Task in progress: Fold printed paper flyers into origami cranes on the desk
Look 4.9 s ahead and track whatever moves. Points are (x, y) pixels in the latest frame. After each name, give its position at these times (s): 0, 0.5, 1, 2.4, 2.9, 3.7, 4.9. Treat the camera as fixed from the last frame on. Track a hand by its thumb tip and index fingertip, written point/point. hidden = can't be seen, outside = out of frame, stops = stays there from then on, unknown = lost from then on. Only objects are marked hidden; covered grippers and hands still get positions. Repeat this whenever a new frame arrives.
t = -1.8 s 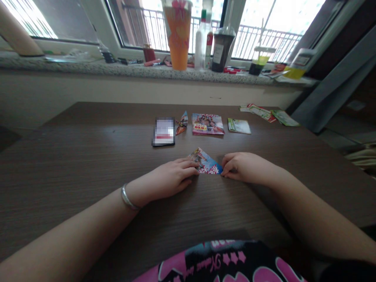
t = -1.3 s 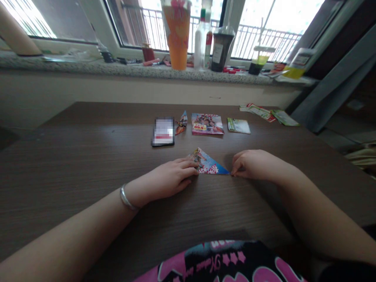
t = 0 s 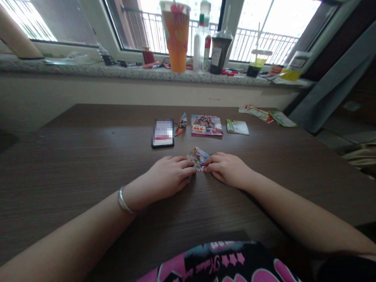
colorful creased paper flyer: (199, 159) (194, 161) (194, 162) (193, 164) (197, 153) (201, 157) (202, 164)
left hand: (189, 179)/(198, 172) (176, 177)/(183, 178) (169, 175)/(174, 181) (165, 169)/(163, 174) (190, 179)/(199, 165) (183, 177)/(178, 177) (194, 180)/(198, 168)
right hand: (210, 171)/(205, 172) (209, 172)/(203, 173) (210, 172)/(205, 174) (210, 173)/(205, 173) (209, 171)/(199, 165) (230, 164)/(231, 167) (208, 188)/(204, 162)

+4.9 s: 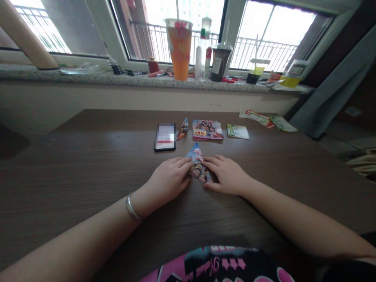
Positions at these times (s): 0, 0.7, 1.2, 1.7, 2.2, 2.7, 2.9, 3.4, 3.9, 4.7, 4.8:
colorful creased paper flyer: (199, 164) (197, 167) (196, 164) (196, 165) (196, 167) (203, 173) (202, 174) (203, 172) stops
left hand: (191, 178)/(195, 168) (191, 177)/(191, 174) (191, 171)/(195, 163) (190, 168)/(192, 165) (191, 167)/(190, 166) (196, 172)/(198, 171) (198, 173)/(200, 170) (199, 176)/(202, 172) (199, 184)/(201, 185) (185, 174)/(187, 177) (183, 172)/(185, 175)
right hand: (204, 186)/(201, 163) (207, 185)/(204, 172) (209, 174)/(209, 175) (213, 172)/(212, 172) (210, 171)/(207, 173) (204, 171)/(202, 174) (203, 173)/(204, 175) (204, 168)/(208, 173) (211, 159)/(213, 163) (222, 159)/(225, 162) (221, 160)/(225, 163)

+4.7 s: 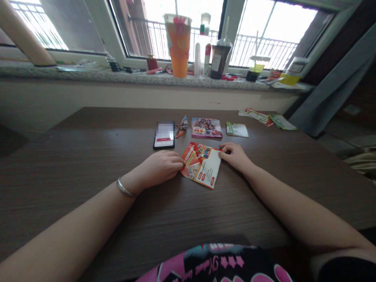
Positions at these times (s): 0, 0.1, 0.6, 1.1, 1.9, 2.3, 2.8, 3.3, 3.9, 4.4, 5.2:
colorful creased paper flyer: (201, 164) (200, 165) (195, 166) (195, 168) (194, 165) (194, 160) (192, 159) stops
left hand: (181, 168)/(184, 172) (179, 167)/(181, 170) (172, 166)/(181, 164) (180, 174)/(192, 167) (188, 183)/(192, 170) (192, 187)/(191, 183) (193, 174)/(189, 180) (189, 169)/(184, 174) (187, 166)/(184, 168) (186, 169)/(185, 172) (185, 163)/(181, 165)
right hand: (219, 154)/(222, 157) (219, 156)/(222, 158) (215, 162)/(215, 158) (212, 174)/(196, 167) (205, 181)/(200, 177) (204, 178)/(200, 177) (205, 178)/(198, 178) (205, 173)/(199, 170) (204, 172)/(199, 172) (204, 171)/(199, 173) (203, 170)/(196, 169)

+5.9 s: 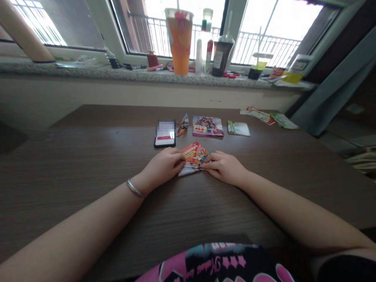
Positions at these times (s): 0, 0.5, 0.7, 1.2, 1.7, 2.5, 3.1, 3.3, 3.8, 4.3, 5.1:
colorful creased paper flyer: (193, 158) (195, 156) (195, 156) (196, 155) (194, 151) (192, 151) stops
left hand: (186, 162)/(187, 163) (192, 171)/(195, 167) (192, 173)/(197, 166) (191, 171)/(197, 166) (190, 168)/(193, 164) (191, 171)/(196, 165) stops
right hand: (206, 170)/(200, 168) (206, 169)/(201, 168) (206, 168)/(200, 168) (207, 167)/(203, 166) (206, 164)/(201, 164) (209, 165)/(202, 164) (207, 166)/(203, 165) (206, 168)/(200, 165) (206, 170)/(199, 166) (215, 166)/(209, 166) (223, 161)/(218, 165)

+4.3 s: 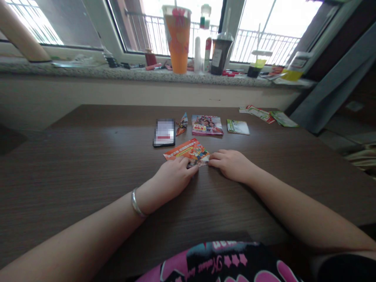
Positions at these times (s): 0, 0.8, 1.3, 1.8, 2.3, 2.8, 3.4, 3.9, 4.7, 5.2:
colorful creased paper flyer: (191, 152) (191, 153) (192, 150) (195, 152) (195, 153) (194, 154) (194, 154) (194, 156) (196, 155) (196, 174)
left hand: (190, 172)/(200, 166) (190, 174)/(198, 167) (194, 174)/(202, 166) (194, 173)/(203, 167) (186, 173)/(196, 168) (178, 176)/(193, 170) (171, 172)/(188, 172) (166, 173)/(183, 174) (187, 173)/(191, 162) (190, 172)/(187, 168)
right hand: (216, 166)/(210, 166) (224, 161)/(218, 165) (217, 166)/(206, 166) (213, 167)/(203, 168) (214, 166)/(203, 167) (215, 167)/(203, 168) (216, 167)/(204, 167) (217, 167)/(205, 168) (215, 164)/(206, 164) (216, 161)/(208, 161)

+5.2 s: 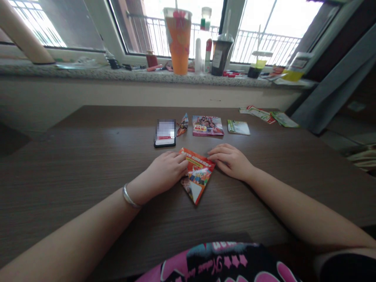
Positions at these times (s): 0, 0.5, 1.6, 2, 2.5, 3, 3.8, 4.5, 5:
colorful creased paper flyer: (196, 174) (197, 171) (198, 163) (200, 160) (201, 160) (206, 161) (209, 161) stops
left hand: (190, 171)/(187, 168) (194, 181)/(191, 165) (189, 168)/(193, 161) (193, 176)/(196, 159) (191, 171)/(197, 164) (192, 178)/(201, 163) (196, 188)/(206, 166) (196, 192)/(207, 168) (195, 180)/(206, 170)
right hand: (216, 161)/(208, 161) (214, 163)/(205, 163) (213, 178)/(203, 167) (212, 177)/(204, 168) (211, 174)/(209, 173) (211, 169)/(211, 171) (212, 162)/(215, 164) (216, 157)/(216, 157) (218, 156)/(219, 155)

